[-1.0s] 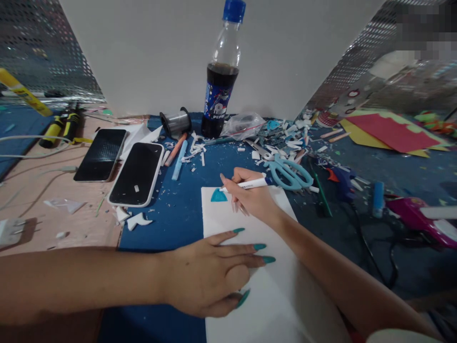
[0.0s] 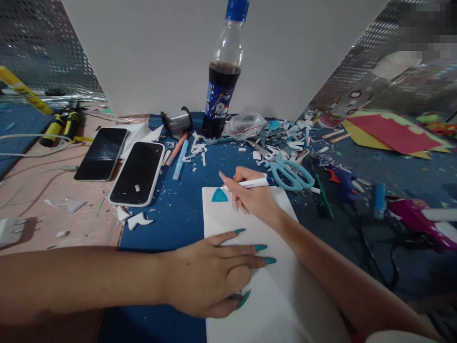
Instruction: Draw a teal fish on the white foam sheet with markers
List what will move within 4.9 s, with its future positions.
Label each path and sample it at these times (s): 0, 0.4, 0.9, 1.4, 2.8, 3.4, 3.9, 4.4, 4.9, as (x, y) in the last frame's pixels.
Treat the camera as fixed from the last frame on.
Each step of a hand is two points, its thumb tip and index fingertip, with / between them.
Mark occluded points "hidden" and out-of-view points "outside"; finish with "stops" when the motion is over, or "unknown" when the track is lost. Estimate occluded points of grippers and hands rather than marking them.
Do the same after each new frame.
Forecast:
right hand: (221, 176)/(240, 192) (220, 179)/(239, 194) (218, 184)/(238, 196) (216, 187)/(237, 197) (218, 183)/(242, 196) (221, 179)/(243, 195) (223, 172)/(245, 190) (221, 174)/(243, 190) (225, 177)/(246, 190)

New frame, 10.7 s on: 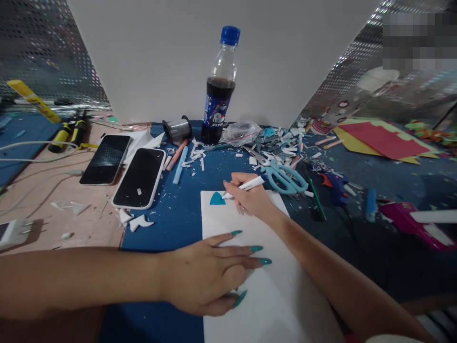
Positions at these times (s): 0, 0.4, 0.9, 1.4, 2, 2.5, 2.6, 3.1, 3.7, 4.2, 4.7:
white marker with blue end: (246, 186) (252, 178) (259, 180) (323, 160) (267, 206) (273, 219) (270, 222) (255, 236) (278, 236) (262, 171) (268, 163)
light blue marker: (180, 165) (180, 165) (180, 165) (180, 165) (180, 165) (180, 165) (180, 165) (180, 165) (180, 165) (184, 160) (185, 150)
left hand: (239, 302)/(246, 283) (236, 304)/(253, 281) (233, 304)/(248, 288) (227, 255)/(222, 240) (216, 214)/(222, 204) (216, 227)/(233, 203) (216, 231)/(234, 200) (235, 258)/(253, 234) (227, 243)/(238, 217) (188, 176)/(185, 162) (191, 179)/(199, 157)
right hand: (221, 182)/(243, 195) (234, 165)/(240, 182) (230, 173)/(243, 180) (292, 148)/(289, 162) (261, 189)/(247, 201) (262, 204)/(247, 220) (260, 206)/(244, 224) (245, 202)/(257, 242) (256, 219)/(257, 257) (243, 183)/(245, 164) (246, 185)/(240, 184)

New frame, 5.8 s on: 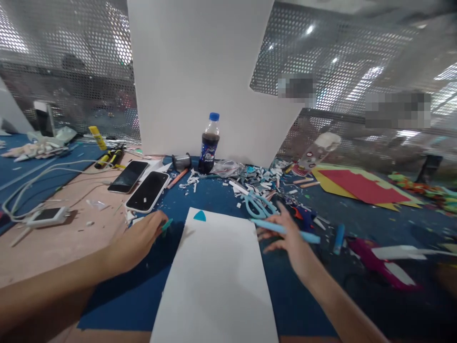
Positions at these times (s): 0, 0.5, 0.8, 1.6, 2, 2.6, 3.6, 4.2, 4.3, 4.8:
light blue marker: (286, 231) (247, 195) (230, 180) (218, 212) (221, 219) (217, 220) stops
white foam sheet: (218, 272) (221, 271) (232, 234) (225, 215) (220, 212) stops
left hand: (155, 224)/(162, 227) (163, 241)/(174, 245) (184, 267)/(193, 270) (188, 259)/(184, 227) (186, 261)/(186, 230) (186, 259)/(186, 230) (186, 255)/(179, 235) stops

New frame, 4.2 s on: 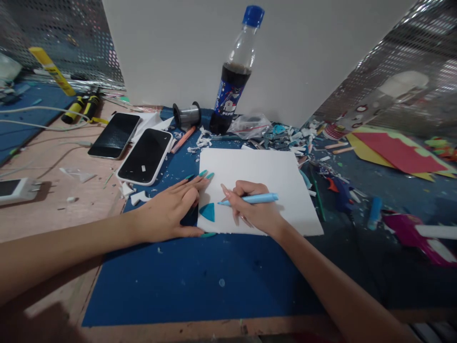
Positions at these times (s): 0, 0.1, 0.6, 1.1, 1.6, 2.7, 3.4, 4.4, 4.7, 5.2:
light blue marker: (249, 199) (249, 199) (249, 200) (249, 200) (250, 202) (251, 206) (250, 203) (251, 207) stops
left hand: (203, 235)/(194, 211) (204, 235)/(193, 211) (203, 235)/(193, 211) (204, 235)/(194, 211) (203, 235)/(193, 211) (203, 234)/(195, 209) (203, 234)/(192, 212) (203, 234)/(203, 204) stops
right hand: (222, 191)/(244, 208) (222, 191)/(243, 208) (223, 192)/(244, 208) (224, 193)/(245, 209) (224, 196)/(246, 211) (225, 199)/(247, 212) (223, 196)/(245, 210) (223, 202)/(246, 216) (224, 204)/(249, 214) (223, 208)/(250, 218)

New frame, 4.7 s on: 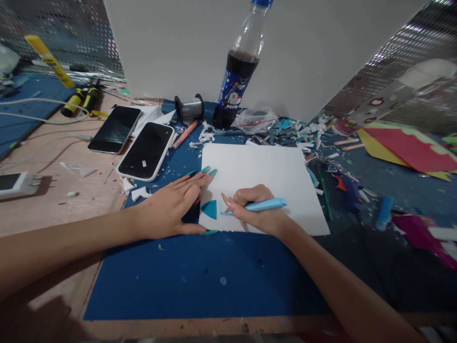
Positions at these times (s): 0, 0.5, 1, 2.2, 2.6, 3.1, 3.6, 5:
left hand: (205, 232)/(203, 202) (205, 231)/(202, 203) (204, 232)/(201, 203) (204, 232)/(200, 203) (204, 232)/(208, 195) (205, 232)/(203, 201) (204, 231)/(204, 200) (205, 233)/(194, 209)
right hand: (227, 202)/(253, 213) (226, 206)/(254, 217) (224, 208)/(251, 218) (223, 208)/(252, 216) (226, 200)/(250, 213) (226, 200)/(251, 212) (223, 208)/(252, 217) (226, 191)/(248, 207)

